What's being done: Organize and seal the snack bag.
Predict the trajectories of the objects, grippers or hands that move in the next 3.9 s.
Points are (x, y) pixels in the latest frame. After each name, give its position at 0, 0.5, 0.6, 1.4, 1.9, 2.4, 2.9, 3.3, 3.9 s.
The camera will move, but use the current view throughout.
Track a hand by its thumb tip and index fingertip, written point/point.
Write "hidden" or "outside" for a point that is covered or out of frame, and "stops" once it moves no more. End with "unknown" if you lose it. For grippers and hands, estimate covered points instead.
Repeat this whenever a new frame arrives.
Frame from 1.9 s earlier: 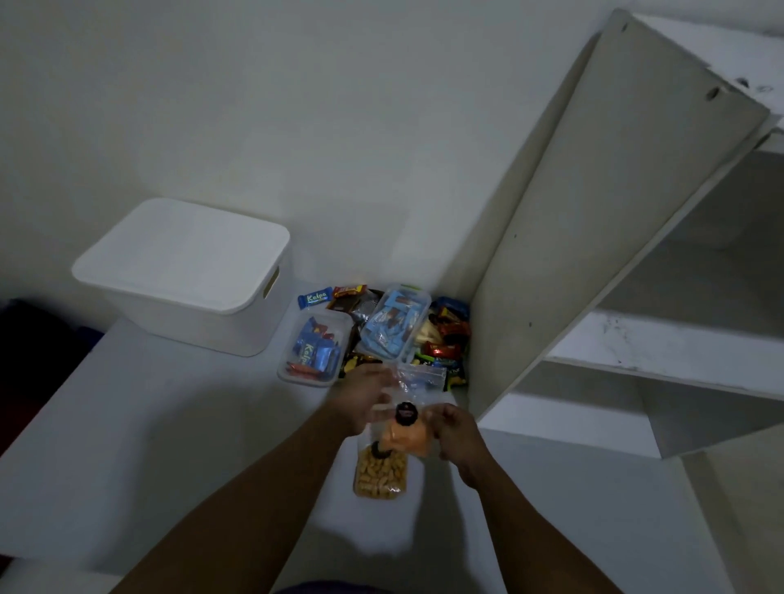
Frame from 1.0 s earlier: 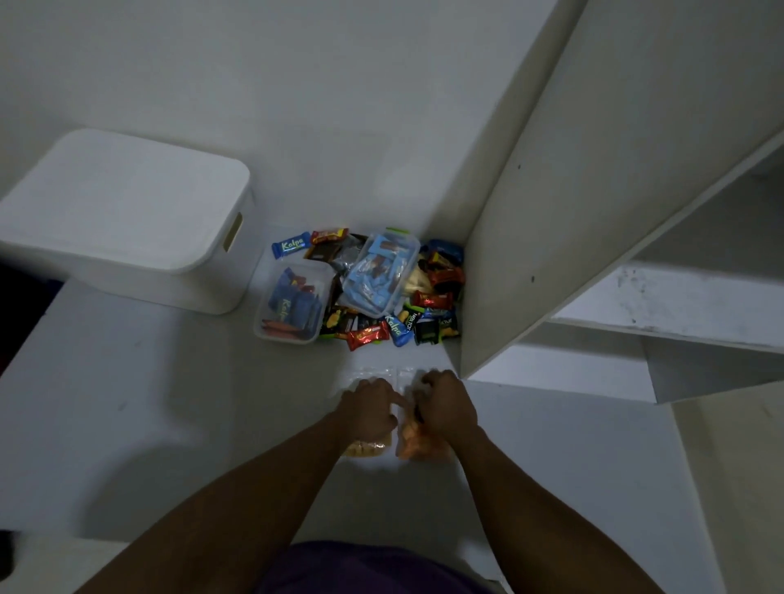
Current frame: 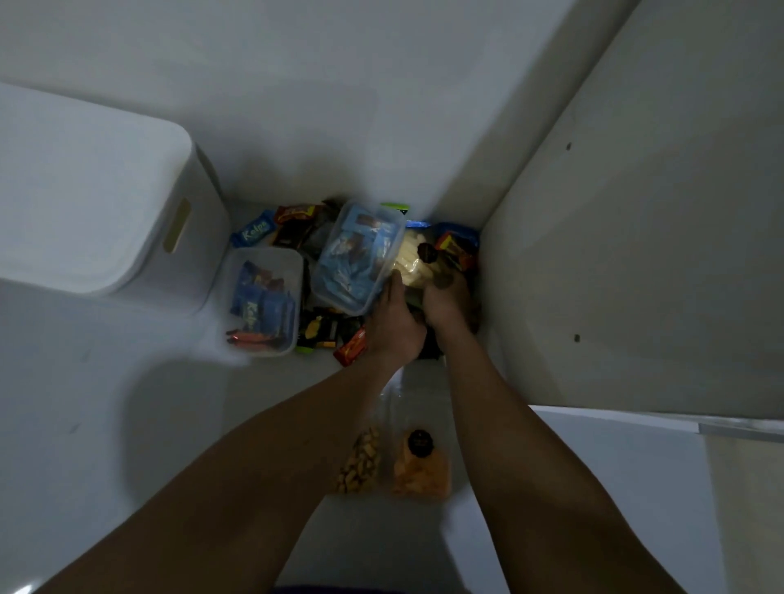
zip bag of pale yellow sticks: (415, 260) (407, 261) (406, 262) (397, 271) (356, 343) (341, 399) (348, 489) (330, 520) (320, 550)
left hand: (420, 316)/(393, 271) (404, 310)/(396, 286) (399, 305)/(393, 289) (380, 316)/(374, 297) (346, 258)/(344, 248) (353, 317)/(350, 311) (328, 421)/(344, 405) (286, 461)/(306, 447) (289, 493)/(311, 487)
right hand: (427, 276)/(429, 269) (421, 270)/(440, 269) (420, 271)/(436, 265) (415, 249)/(409, 243) (412, 267)/(411, 240) (394, 329)/(401, 324) (375, 438)/(348, 399) (341, 447)/(355, 434) (338, 491)/(359, 520)

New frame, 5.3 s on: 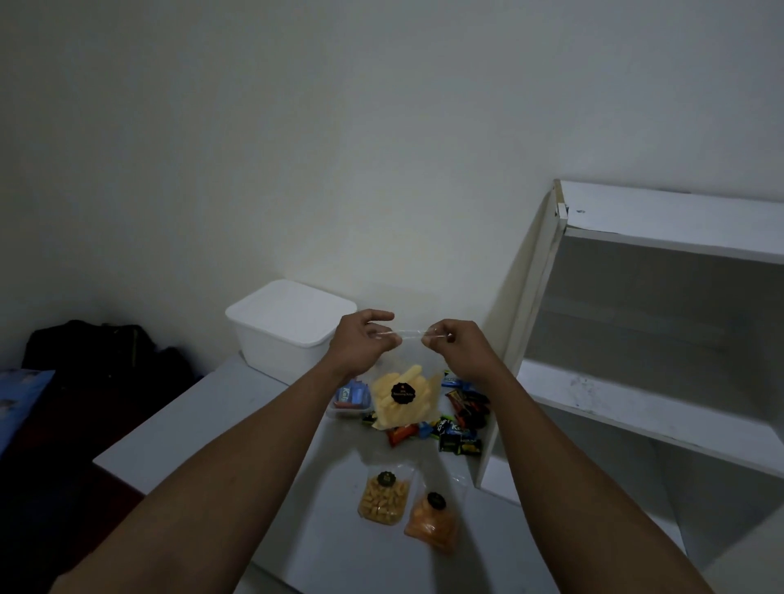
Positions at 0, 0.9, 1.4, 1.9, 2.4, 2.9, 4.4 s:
zip bag of pale yellow sticks: (403, 389) (409, 392) (407, 395) (401, 376) (406, 370) (390, 455) (346, 485)
left hand: (398, 338)/(393, 317) (413, 338)/(411, 306) (420, 337)/(409, 302) (371, 332)/(362, 317) (376, 317)/(373, 291) (376, 439)/(373, 431) (390, 361)/(397, 360)
right hand: (425, 336)/(426, 341) (423, 335)/(421, 339) (430, 331)/(424, 337) (430, 316)/(427, 321) (446, 308)/(440, 316) (402, 436)/(418, 438) (416, 357)/(411, 350)

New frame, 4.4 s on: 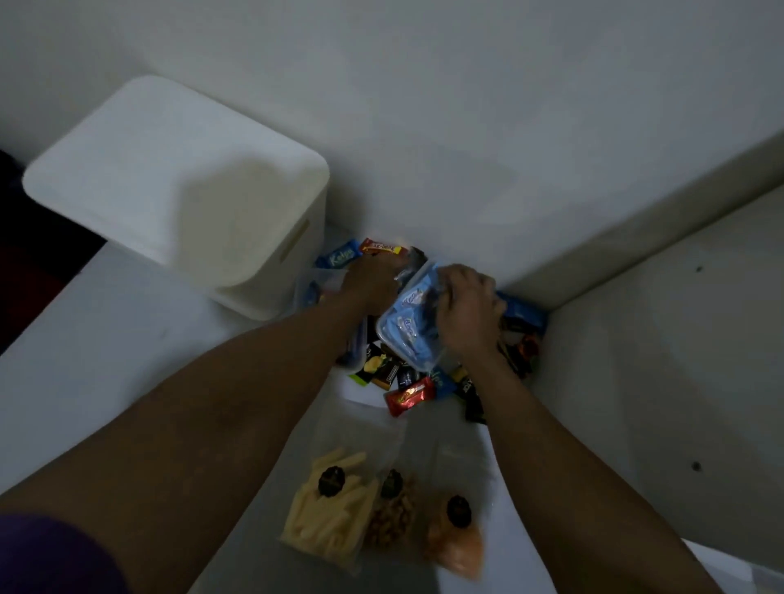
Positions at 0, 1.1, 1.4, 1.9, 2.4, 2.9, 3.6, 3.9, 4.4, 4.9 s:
zip bag of dark snacks: (409, 262) (405, 271) (408, 259) (433, 271) (479, 411) (583, 579) outside outside outside outside
clear lidded container of light blue packets: (419, 318) (443, 345) stops
left hand: (397, 280)/(408, 272) (367, 257)/(377, 244) (359, 249)/(357, 229) (423, 293)/(411, 255) (482, 334)/(474, 331) unknown
right hand: (446, 289)/(438, 269) (445, 289)/(451, 282) (457, 255)/(456, 245) (454, 226)/(463, 203) (523, 294)/(553, 248) outside unknown

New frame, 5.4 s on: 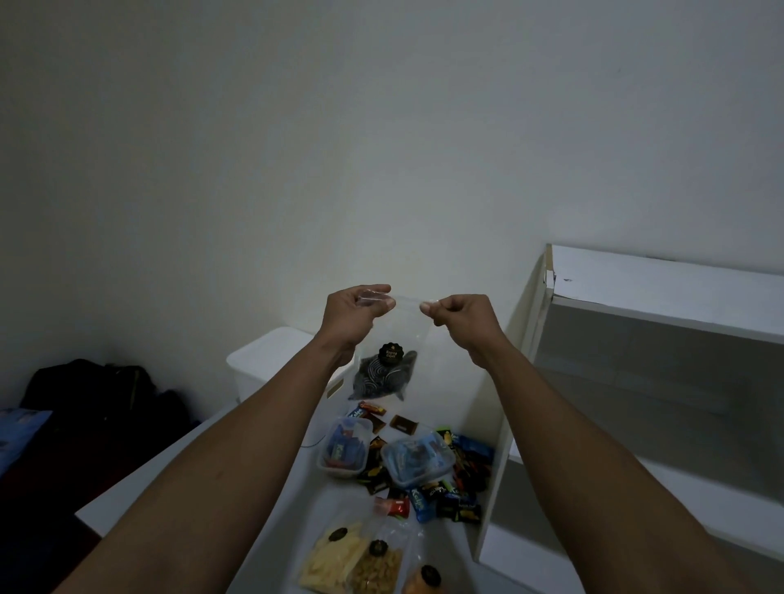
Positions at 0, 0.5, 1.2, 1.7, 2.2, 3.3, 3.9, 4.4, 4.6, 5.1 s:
zip bag of dark snacks: (387, 361) (383, 360) (387, 378) (382, 390) (403, 470) (398, 562) (398, 558) (404, 552) (388, 514) (302, 513)
left hand: (393, 301)/(390, 291) (364, 300)/(366, 292) (390, 317)/(388, 303) (381, 328)/(376, 313) (393, 433)/(393, 423) (391, 532)/(396, 534) (394, 541)/(393, 523) (397, 533)/(404, 527) (377, 479)/(383, 479) (297, 508)/(288, 498)
right hand: (421, 304)/(430, 316) (426, 305)/(427, 318) (402, 320)/(404, 330) (427, 345)/(437, 361) (417, 434)/(414, 448) (401, 538)/(395, 530) (402, 547)/(403, 533) (418, 524)/(409, 528) (394, 495)/(383, 495) (324, 497)/(316, 491)

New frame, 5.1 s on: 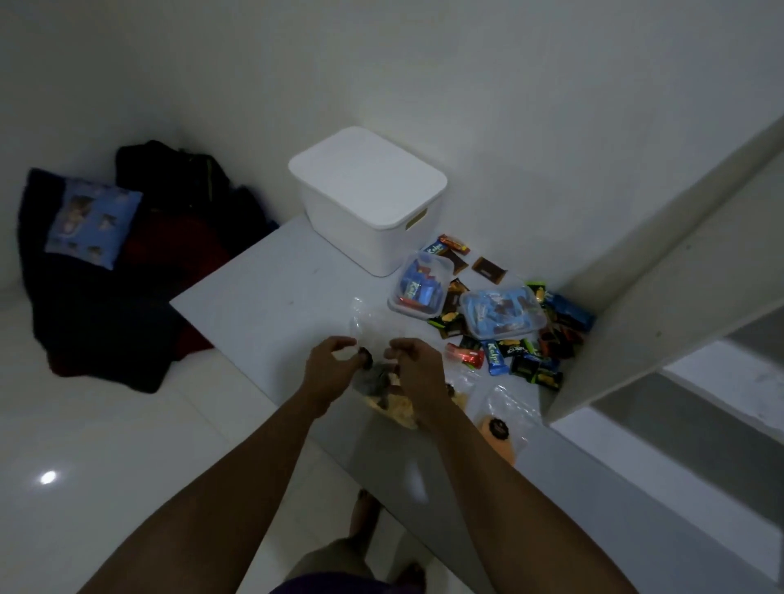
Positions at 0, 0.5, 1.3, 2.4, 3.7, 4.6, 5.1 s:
zip bag of pale yellow sticks: (398, 407) (400, 379) (418, 365) (422, 434) (424, 406) (373, 356) (371, 360)
zip bag of dark snacks: (372, 364) (344, 341) stops
left hand: (367, 356)/(357, 342) (365, 367)/(361, 356) (402, 314)/(408, 332) (429, 406)/(429, 405) (412, 359)/(408, 344) (369, 359)/(355, 346) (439, 397)/(435, 384)
right hand: (397, 352)/(388, 345) (420, 337)/(412, 333) (429, 349)/(424, 335) (441, 389)/(436, 387) (426, 412)/(423, 407) (401, 369)/(400, 359) (453, 382)/(476, 380)

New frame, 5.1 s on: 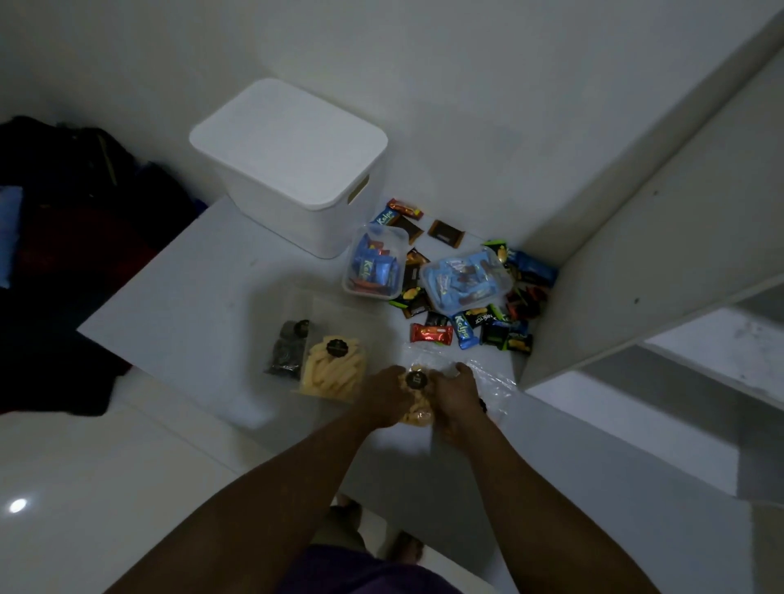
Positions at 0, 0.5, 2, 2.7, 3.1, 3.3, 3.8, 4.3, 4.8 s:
zip bag of orange snacks: (485, 404) (485, 404) (485, 404) (485, 404) (485, 404) (485, 404) (485, 404) (475, 414) (463, 396)
zip bag of brown nut-like snacks: (418, 392) (414, 381) (411, 410) (411, 417) (417, 411) (395, 400) (379, 375) stops
left hand: (412, 389)/(405, 373) (411, 353)/(420, 371) (411, 408)/(413, 404) (409, 416)/(403, 395) (407, 389)/(389, 363) (388, 377)/(356, 355) (373, 388)/(358, 367) (467, 430)/(456, 402) (462, 359)/(460, 383)
right hand: (424, 369)/(448, 359) (414, 375)/(411, 377) (420, 411)/(413, 406) (433, 429)/(423, 417) (402, 435)/(406, 417) (415, 407)/(413, 398) (404, 396)/(394, 385) (493, 422)/(491, 421) (479, 409)/(475, 414)

